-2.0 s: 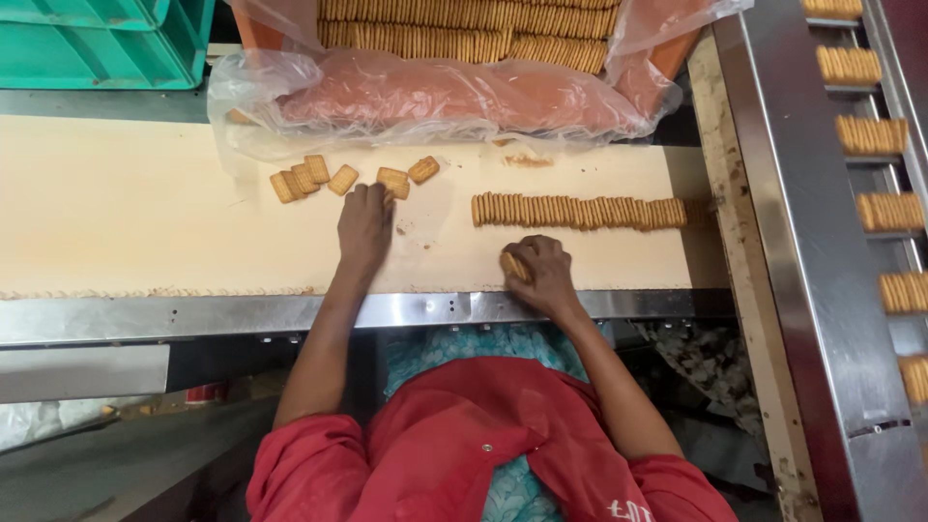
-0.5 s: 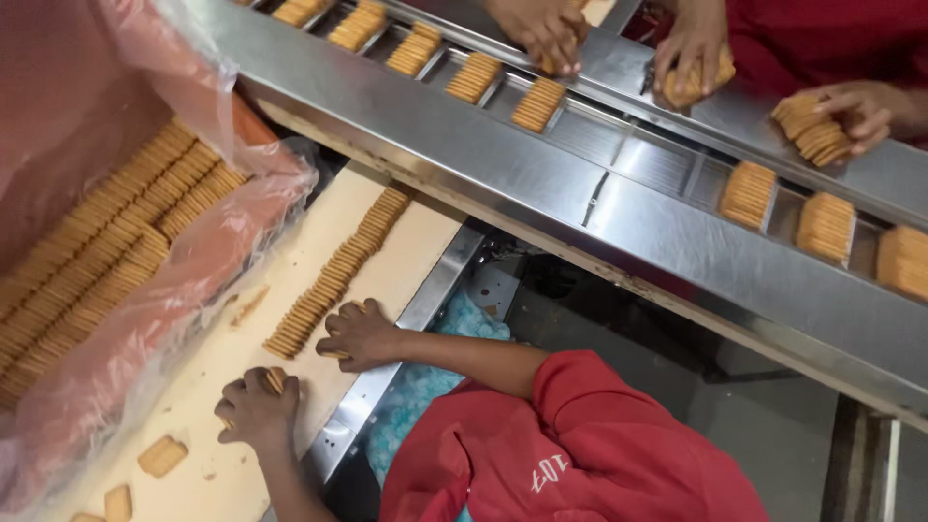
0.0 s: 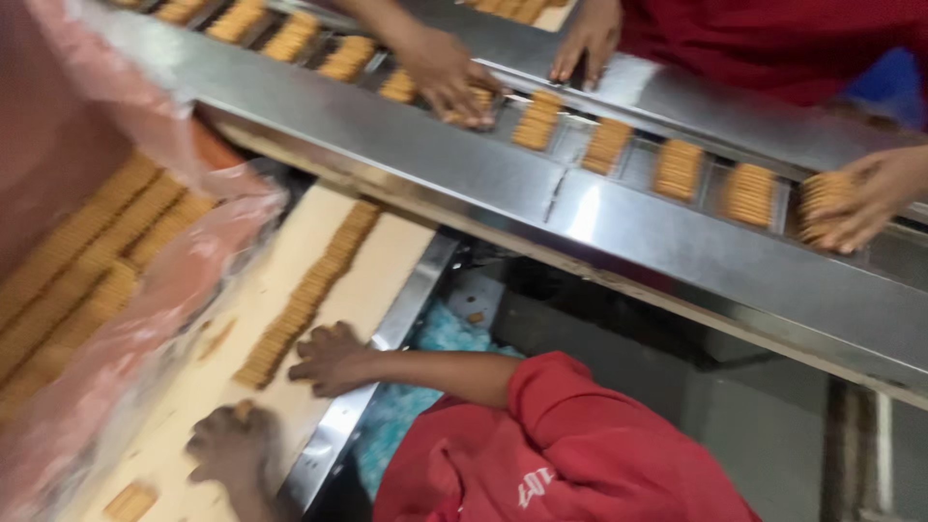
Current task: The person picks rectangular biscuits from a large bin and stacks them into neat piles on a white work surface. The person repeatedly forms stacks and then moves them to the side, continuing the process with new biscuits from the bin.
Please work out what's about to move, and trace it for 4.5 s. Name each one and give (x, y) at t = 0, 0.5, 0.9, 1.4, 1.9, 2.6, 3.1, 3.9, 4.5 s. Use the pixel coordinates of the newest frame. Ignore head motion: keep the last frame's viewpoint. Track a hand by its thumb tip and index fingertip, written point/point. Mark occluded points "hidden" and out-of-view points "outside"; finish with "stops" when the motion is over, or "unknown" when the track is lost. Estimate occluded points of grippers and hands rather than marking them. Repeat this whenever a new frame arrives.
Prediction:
small biscuit stack: (313, 365) (289, 357) (291, 382) (202, 355) (137, 190) (106, 197) (104, 207) stops
small biscuit stack: (244, 415) (236, 431) (230, 446) (112, 429) (77, 232) (85, 245) stops
long row of biscuits: (281, 336) (281, 336) (281, 336) (281, 336) (281, 336) (281, 336) (281, 336) (245, 399) (228, 429)
left hand: (255, 411)/(226, 413) (284, 393)/(261, 385) (247, 450)/(219, 447) (172, 391)/(123, 384) (99, 218)/(69, 200) (63, 280)/(52, 264) (83, 435)/(46, 422) (227, 476)/(173, 459) (233, 468)/(185, 460)
right hand: (316, 395)/(292, 381) (299, 402)/(272, 395) (296, 399)/(274, 386) (195, 388)/(147, 366) (123, 222)/(76, 186) (106, 241)/(72, 227) (220, 333)/(181, 303) (301, 364)/(264, 343) (263, 418)/(227, 390)

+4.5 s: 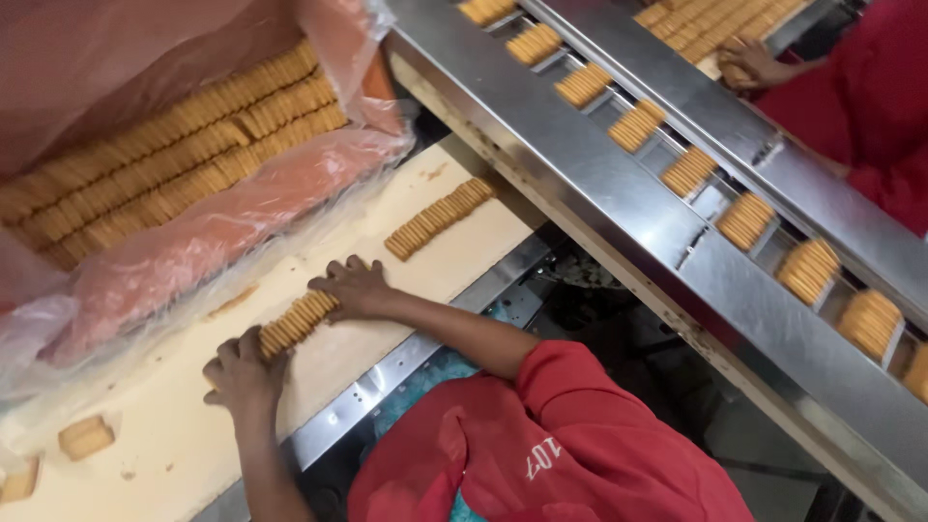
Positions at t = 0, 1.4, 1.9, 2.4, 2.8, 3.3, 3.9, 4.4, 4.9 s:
long row of biscuits: (300, 320) (193, 37) (194, 68) (189, 55) (215, 46) (194, 52) hidden hidden (201, 55)
short biscuit stack: (410, 236) (410, 236) (410, 236) (410, 236) (410, 236) (410, 236) (357, 271) (305, 316) (61, 226)
left hand: (291, 355)/(258, 331) (168, 64)/(158, 13) (109, 131)/(107, 121) (2, 175)/outside (45, 246)/(42, 235) (208, 365)/(195, 355) (367, 301)/(328, 261) (346, 317)/(321, 291) (123, 227)/(104, 196)
right hand: (333, 324)/(313, 286) (228, 51)/(229, 3) (242, 68)/(239, 39) (203, 96)/(174, 86) (138, 107)/(130, 100) (160, 102)/(144, 72) (416, 260)/(403, 223) (416, 300)/(403, 278) (420, 306)/(412, 283)

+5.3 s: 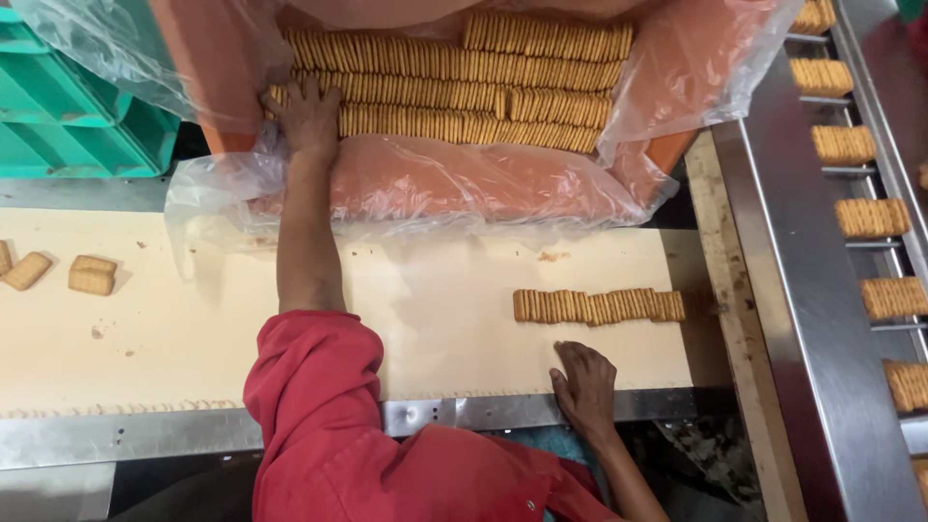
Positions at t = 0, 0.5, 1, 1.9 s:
short biscuit stack: (297, 101) (312, 105) (224, 69) (310, 122)
left hand: (327, 113)/(332, 98) (352, 131)/(340, 88) (267, 86)/(251, 45) (338, 145)/(337, 108)

